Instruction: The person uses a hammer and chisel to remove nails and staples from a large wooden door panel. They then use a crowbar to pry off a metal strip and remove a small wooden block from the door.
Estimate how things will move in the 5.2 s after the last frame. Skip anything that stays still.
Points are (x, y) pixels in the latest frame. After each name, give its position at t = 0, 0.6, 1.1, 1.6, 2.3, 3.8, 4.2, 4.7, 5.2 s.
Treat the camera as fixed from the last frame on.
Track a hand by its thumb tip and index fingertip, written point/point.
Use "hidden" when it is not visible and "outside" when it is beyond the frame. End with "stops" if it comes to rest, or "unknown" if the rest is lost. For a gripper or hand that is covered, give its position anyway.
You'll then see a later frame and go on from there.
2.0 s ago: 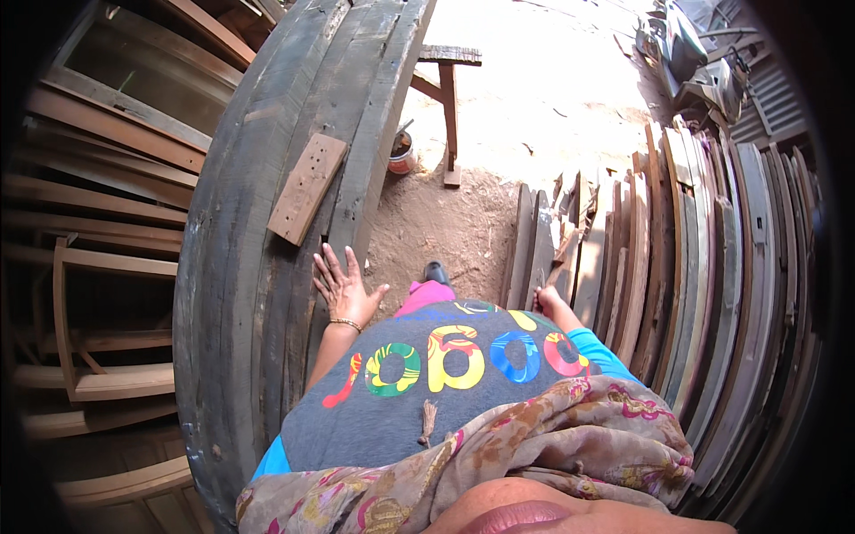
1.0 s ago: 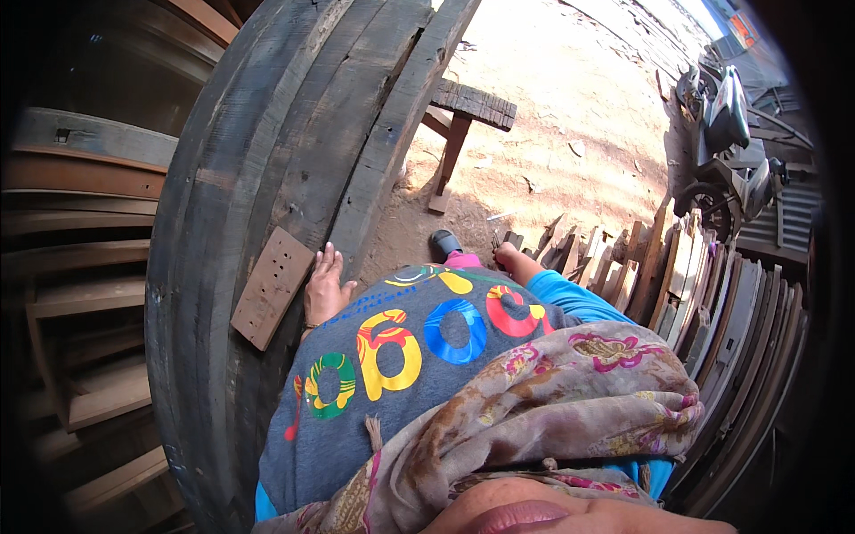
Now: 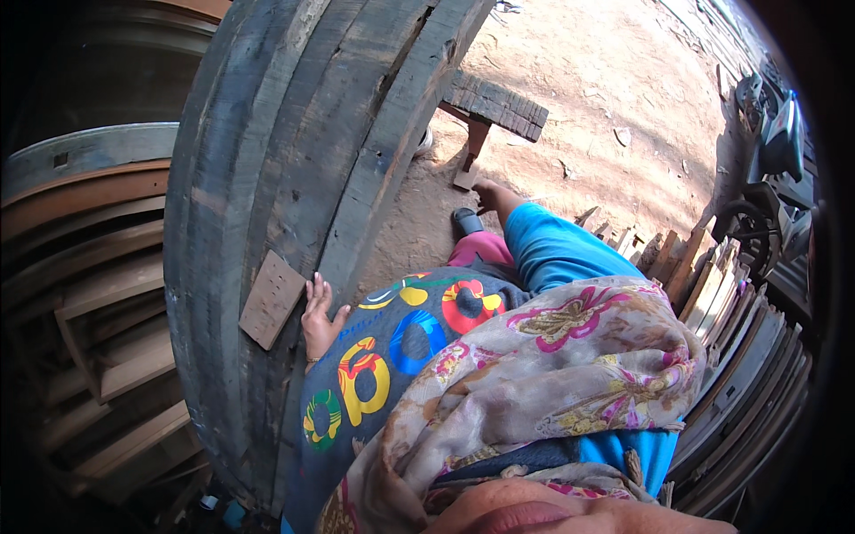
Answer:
flat wooden block with holes: (271, 299) (271, 299) (270, 291) (264, 302) (198, 245) hidden hidden hidden (200, 390)
long metal crowbar: hidden hidden hidden hidden hidden (228, 447) (228, 447) (232, 445) (256, 453)
left hand: (346, 309)/(327, 282) (365, 298)/(339, 267) (328, 382)/(307, 377) (379, 415)/(369, 419) (396, 384)/(385, 390) (359, 465)/(356, 466) (351, 488)/(348, 489) (327, 494)/(325, 494) (288, 502)/(284, 502)
right hand: (470, 187)/(474, 192) (507, 202)/(506, 208) (309, 261)/(266, 245) (291, 264)/(249, 261) (228, 237)/(205, 218) (291, 439)/(281, 428) (276, 480)/(268, 472) (241, 468)/(245, 466) (255, 470)/(258, 471)

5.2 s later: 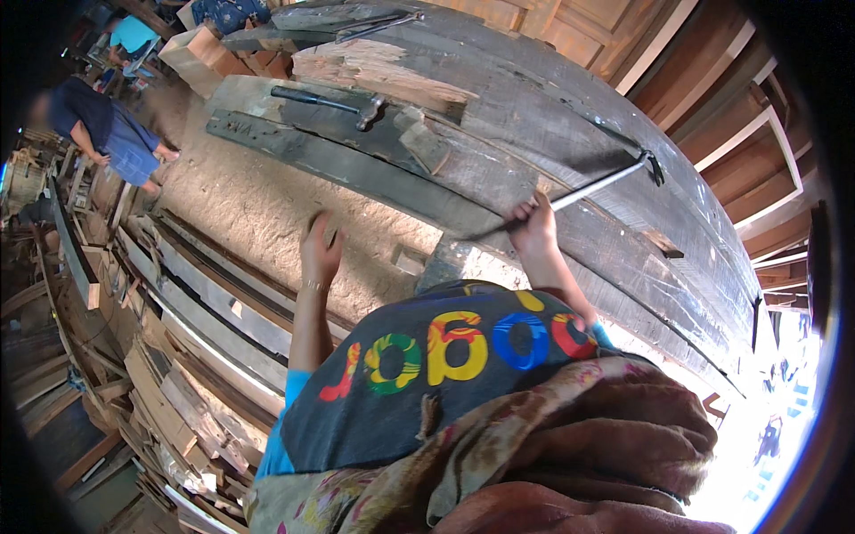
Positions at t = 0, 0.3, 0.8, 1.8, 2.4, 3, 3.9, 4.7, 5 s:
long metal crowbar: (561, 202) (628, 224) (557, 268) (584, 241) stops
ball-peen hammer: (330, 103) (330, 103) (330, 103) (330, 103) (317, 105) (399, 60) (675, 323) (624, 252) (624, 252)
left hand: (343, 228)/(331, 209) (388, 131)/(382, 116) (425, 180)/(425, 172) (373, 152)/(361, 138) (344, 121)/(351, 112) (398, 78)/(405, 68) (510, 259)/(508, 249) (405, 153)/(423, 135) (401, 159)/(426, 130)
right hand: (535, 187)/(530, 194) (606, 234)/(607, 247) (608, 346)/(616, 346) (546, 268)/(564, 242) (550, 272)/(567, 251) (554, 257)/(583, 219) (671, 332)/(675, 331) (597, 269)/(619, 245) (562, 278)/(581, 248)

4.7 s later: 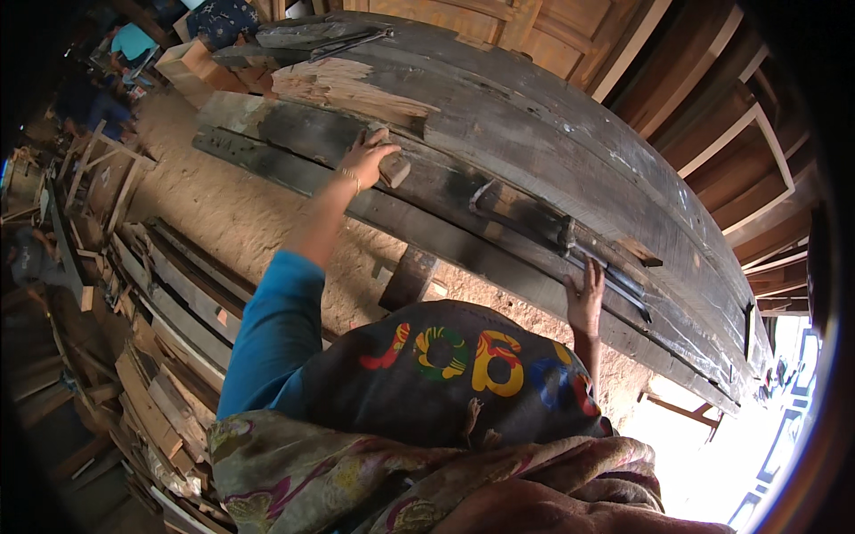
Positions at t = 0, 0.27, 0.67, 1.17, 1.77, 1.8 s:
metal pincers: (351, 43) (351, 43) (351, 43) (377, 43) (374, 24) (389, 24)
left hand: (378, 168)/(395, 151) (375, 174)/(400, 147) (407, 167)/(411, 113) (363, 53)/(357, 38) (367, 38)/(365, 21) (377, 40)/(375, 22)
right hand: (568, 279)/(590, 254) (531, 288)/(550, 258) (522, 302)/(540, 278) (524, 346)/(543, 334) (526, 352)/(541, 338) (527, 357)/(542, 343)

